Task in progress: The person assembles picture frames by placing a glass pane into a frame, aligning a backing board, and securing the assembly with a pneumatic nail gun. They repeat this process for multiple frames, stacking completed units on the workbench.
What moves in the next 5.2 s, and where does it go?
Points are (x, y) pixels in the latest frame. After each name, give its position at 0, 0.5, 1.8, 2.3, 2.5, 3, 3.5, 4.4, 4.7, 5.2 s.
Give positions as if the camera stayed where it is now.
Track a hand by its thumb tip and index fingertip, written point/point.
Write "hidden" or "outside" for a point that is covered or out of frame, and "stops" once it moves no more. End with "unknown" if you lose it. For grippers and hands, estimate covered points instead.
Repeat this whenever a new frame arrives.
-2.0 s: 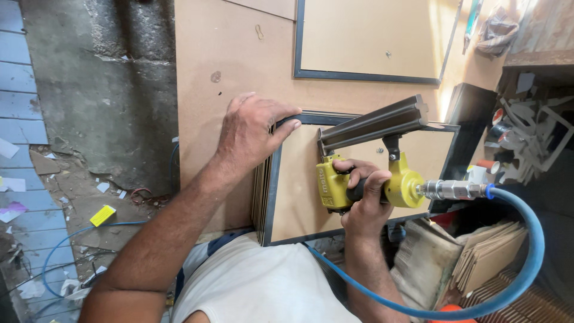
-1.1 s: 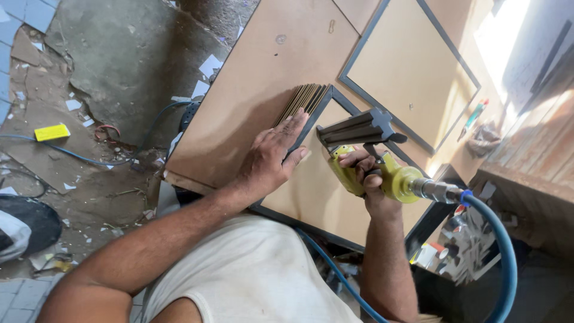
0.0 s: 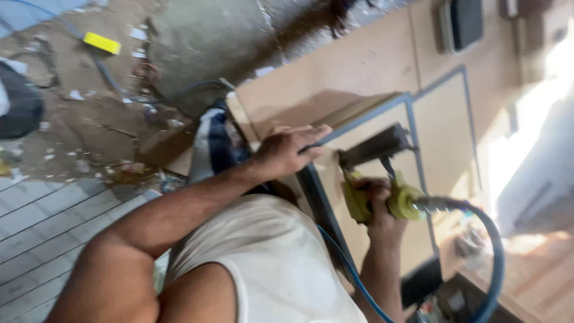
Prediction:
yellow pneumatic nail gun: (377, 181) (375, 254) outside outside outside outside (458, 278) (463, 265) (452, 244) (452, 240)
black picture frame with tan backing: (377, 197) (386, 185) (498, 311) (401, 200) (384, 194) (376, 191) stops
left hand: (324, 153)/(333, 125) (353, 145)/(382, 125) outside/(547, 321) (376, 230)/(375, 213) (368, 228)/(365, 212) (388, 245)/(391, 234) (419, 202)/(432, 196) (415, 201)/(428, 196) (416, 201)/(429, 190) (416, 199)/(426, 190)
right hand: (381, 188)/(366, 186) (378, 228)/(360, 221) outside outside outside outside (474, 288)/(442, 276) (478, 268)/(449, 266) (467, 251)/(435, 246) (466, 246)/(438, 243)

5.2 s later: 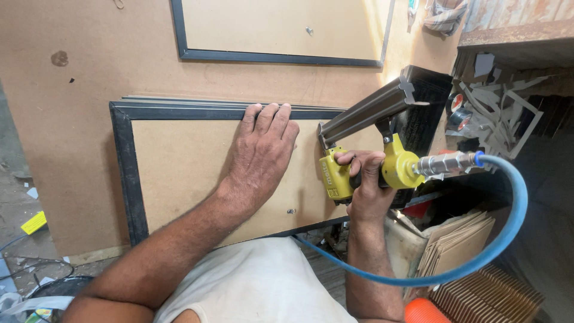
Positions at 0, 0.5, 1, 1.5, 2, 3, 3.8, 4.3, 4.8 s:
yellow pneumatic nail gun: (363, 154) (350, 185) (325, 196) (223, 176) (220, 183) (181, 168) (171, 247) (353, 289) outside
black picture frame with tan backing: (249, 172) (249, 172) (249, 172) (249, 172) (249, 172) (249, 172) (249, 172) (258, 160) (305, 79)
left hand: (292, 145)/(289, 125) (283, 148)/(284, 121) (153, 149)/(144, 130) (146, 145)/(142, 132) (145, 153)/(117, 116) (140, 203)/(95, 177) (149, 247)/(120, 239) (184, 272)/(155, 244) (217, 163)/(221, 95)
right hand: (376, 158)/(356, 165) (352, 190)/(337, 196) (331, 204)/(317, 203) (228, 183)/(221, 188) (219, 191)/(223, 190) (173, 184)/(188, 162) (174, 271)/(197, 238) outside/(339, 288) outside

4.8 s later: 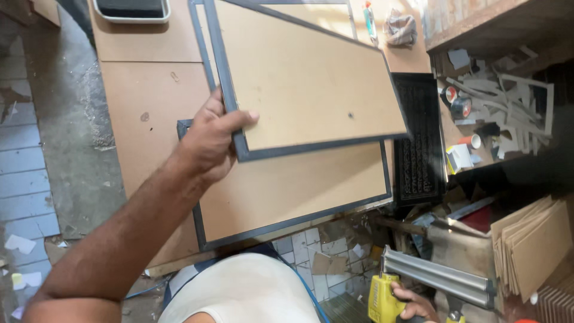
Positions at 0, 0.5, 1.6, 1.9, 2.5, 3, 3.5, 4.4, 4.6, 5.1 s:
yellow pneumatic nail gun: (417, 294) (401, 319) (403, 137) (394, 127) (391, 117) (353, 123) (347, 121) (316, 154) (271, 154) (231, 143)
black picture frame with tan backing: (305, 83) (291, 33) (296, 69) stops
left hand: (254, 113)/(250, 82) (265, 36)/(244, 22) (319, 130)/(317, 118) (315, 132)/(315, 119) (313, 135)/(314, 120) (304, 127)/(303, 102) (299, 124)/(301, 105) (199, 150)/(197, 137) (192, 149)/(191, 135) (185, 149)/(183, 132)
right hand: outside/(406, 298) outside/(393, 317) (415, 139)/(396, 151) (407, 128)/(389, 142) (400, 113)/(386, 131) (365, 122)/(352, 140) (355, 116)/(346, 139) (323, 154)/(315, 170) (274, 157)/(272, 173) (231, 136)/(236, 160)

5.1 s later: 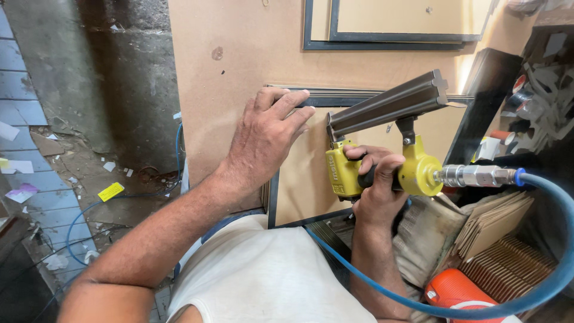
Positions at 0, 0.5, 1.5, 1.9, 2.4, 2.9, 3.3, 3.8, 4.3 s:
yellow pneumatic nail gun: (377, 153) (362, 186) (338, 212) (326, 220) (408, 254) (430, 264) (449, 283) (480, 262) (509, 204)
black picture frame with tan backing: (363, 157) (363, 157) (363, 157) (363, 157) (331, 135) (309, 125) (348, 132) (385, 152) (387, 158)
left hand: (303, 131)/(307, 111) (292, 161)/(266, 124) (276, 213)/(261, 205) (275, 216)/(262, 212) (239, 178)/(231, 162) (269, 129)/(270, 111) (349, 93)/(333, 68) (417, 110)/(421, 83) (414, 119)/(423, 109)
right hand: (397, 158)/(366, 166) (371, 210)/(350, 196) (351, 233)/(341, 209) (336, 242)/(334, 217) (436, 288)/(398, 252) (447, 289)/(412, 265) (463, 305)/(429, 279) (496, 284)/(459, 260) (529, 221)/(488, 205)

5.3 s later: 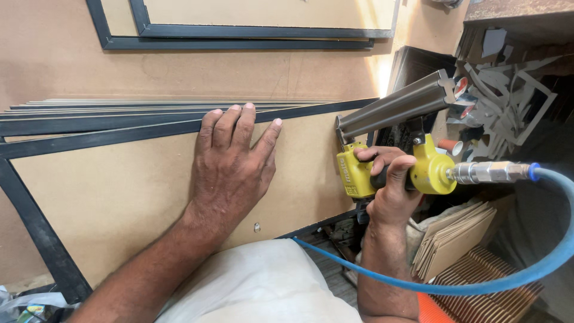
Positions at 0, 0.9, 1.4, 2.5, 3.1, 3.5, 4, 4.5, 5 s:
yellow pneumatic nail gun: (391, 153) (351, 194) (317, 183) (309, 200) (307, 223) (304, 221) (306, 223) (308, 207) (238, 252)
left hand: (271, 151)/(276, 123) (262, 145)/(261, 116) (264, 154)/(267, 134) (258, 243)/(266, 192) (255, 253)/(263, 194) (251, 251)/(262, 195) (259, 246)/(265, 197) (260, 247)/(269, 198) (195, 312)/(176, 256)
right hand: (409, 161)/(377, 164) (348, 211)/(339, 203) (301, 203)/(313, 192) (248, 263)/(276, 218) (264, 253)/(311, 172) (249, 246)/(302, 170) (251, 255)/(297, 177) (318, 206)/(342, 188) (268, 233)/(241, 212)

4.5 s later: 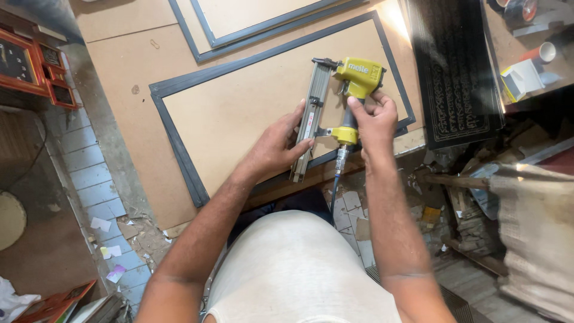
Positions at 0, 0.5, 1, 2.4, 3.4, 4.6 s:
yellow pneumatic nail gun: (341, 99) (291, 134) (303, 153) (347, 85) (340, 86) (348, 89)
left hand: (313, 141)/(304, 95) (273, 192)/(250, 143) (299, 217)/(266, 177) (339, 122)/(329, 111) (335, 112)/(335, 120) (340, 111)/(338, 117)
right hand: (349, 95)/(372, 86) (306, 109)/(287, 112) (310, 128)/(295, 132) (496, 99)/(490, 97) (541, 69)/(540, 67) (542, 72)/(542, 73)

